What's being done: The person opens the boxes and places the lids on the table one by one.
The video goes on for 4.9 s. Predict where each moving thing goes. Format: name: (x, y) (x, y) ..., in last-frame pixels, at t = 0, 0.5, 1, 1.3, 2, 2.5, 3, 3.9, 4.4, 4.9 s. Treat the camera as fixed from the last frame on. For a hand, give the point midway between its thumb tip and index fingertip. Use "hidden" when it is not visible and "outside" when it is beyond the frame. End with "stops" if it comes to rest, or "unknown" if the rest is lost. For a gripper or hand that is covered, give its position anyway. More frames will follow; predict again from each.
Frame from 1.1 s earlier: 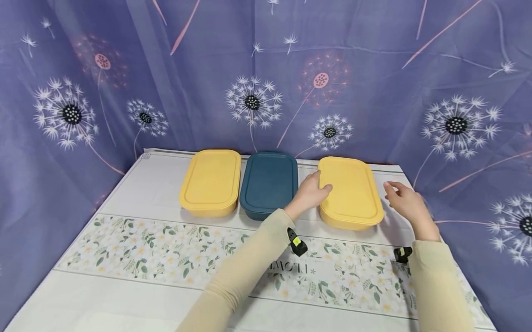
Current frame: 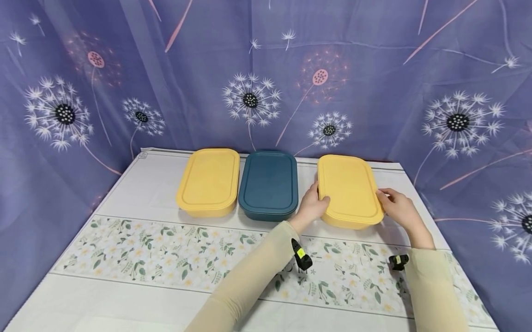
right hand: (380, 191) (379, 191) (381, 190) (384, 191) (383, 197) (385, 196) (382, 201) (389, 202) (392, 208) (395, 210)

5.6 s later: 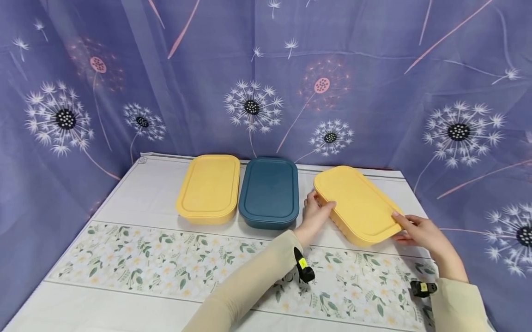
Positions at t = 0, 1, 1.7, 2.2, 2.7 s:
left hand: (329, 195) (329, 196) (328, 193) (331, 200) (332, 209)
right hand: (397, 218) (404, 213) (405, 216) (407, 211) (407, 203)

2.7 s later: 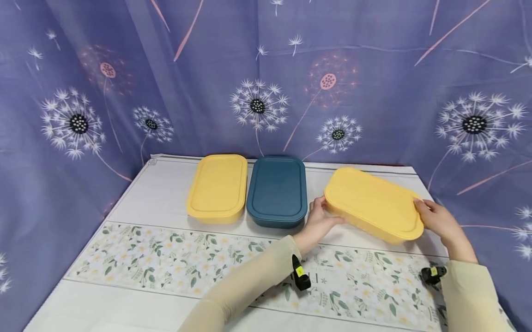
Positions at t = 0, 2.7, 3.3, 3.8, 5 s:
yellow box lid: (375, 201) (373, 190) stops
yellow box base: (366, 227) (371, 217) (371, 217) (372, 217) hidden
right hand: (419, 200) (413, 181) (412, 181) (416, 175) (367, 193)

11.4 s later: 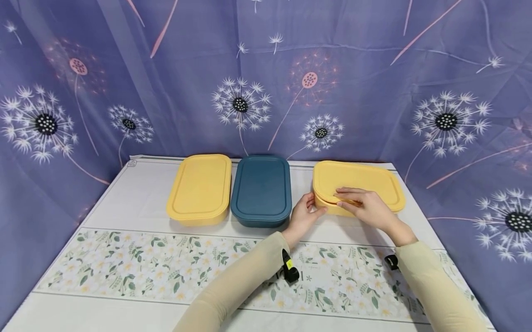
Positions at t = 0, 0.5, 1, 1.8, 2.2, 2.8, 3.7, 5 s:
right hand: (340, 200) (339, 199) (338, 197) (338, 196) (338, 195) (344, 194) (350, 196) (354, 197)

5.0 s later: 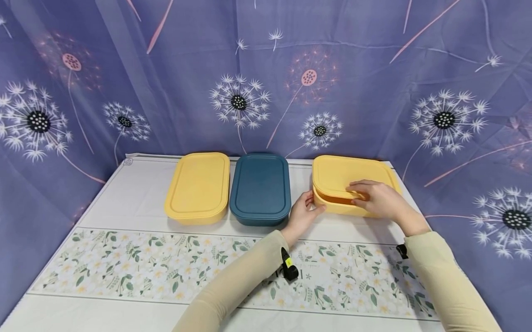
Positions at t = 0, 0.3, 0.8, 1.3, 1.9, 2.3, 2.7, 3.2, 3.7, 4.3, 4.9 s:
yellow box lid: (355, 178) (355, 178) (355, 177) (355, 176) (354, 175) (353, 174) (353, 170) (353, 167) (354, 164) (356, 162) (361, 159)
yellow box base: (352, 207) (353, 206) (352, 206) (353, 204) (353, 202) (352, 199) (353, 197) (352, 194) (353, 191) stops
right hand: (353, 195) (356, 195) (357, 195) (357, 194) (359, 190) (360, 188) (363, 184) (367, 179) (371, 176) (374, 173) (380, 170)

